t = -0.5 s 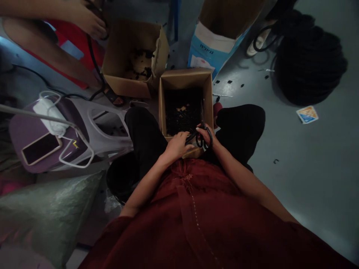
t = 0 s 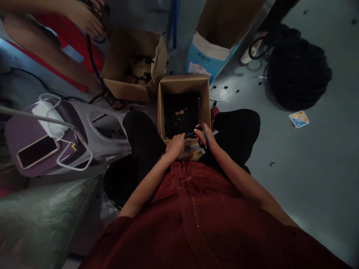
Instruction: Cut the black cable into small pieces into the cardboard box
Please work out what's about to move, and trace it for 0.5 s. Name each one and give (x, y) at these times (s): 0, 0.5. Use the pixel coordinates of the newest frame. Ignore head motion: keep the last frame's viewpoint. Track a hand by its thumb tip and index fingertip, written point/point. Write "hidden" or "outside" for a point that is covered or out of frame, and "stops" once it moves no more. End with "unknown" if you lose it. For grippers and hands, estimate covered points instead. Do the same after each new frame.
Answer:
black-handled scissors: (201, 127) (199, 138)
black cable length: (190, 134) (181, 125)
left hand: (184, 141)/(186, 135) (178, 130)/(179, 126)
right hand: (194, 130)/(197, 128) (193, 142)/(194, 140)

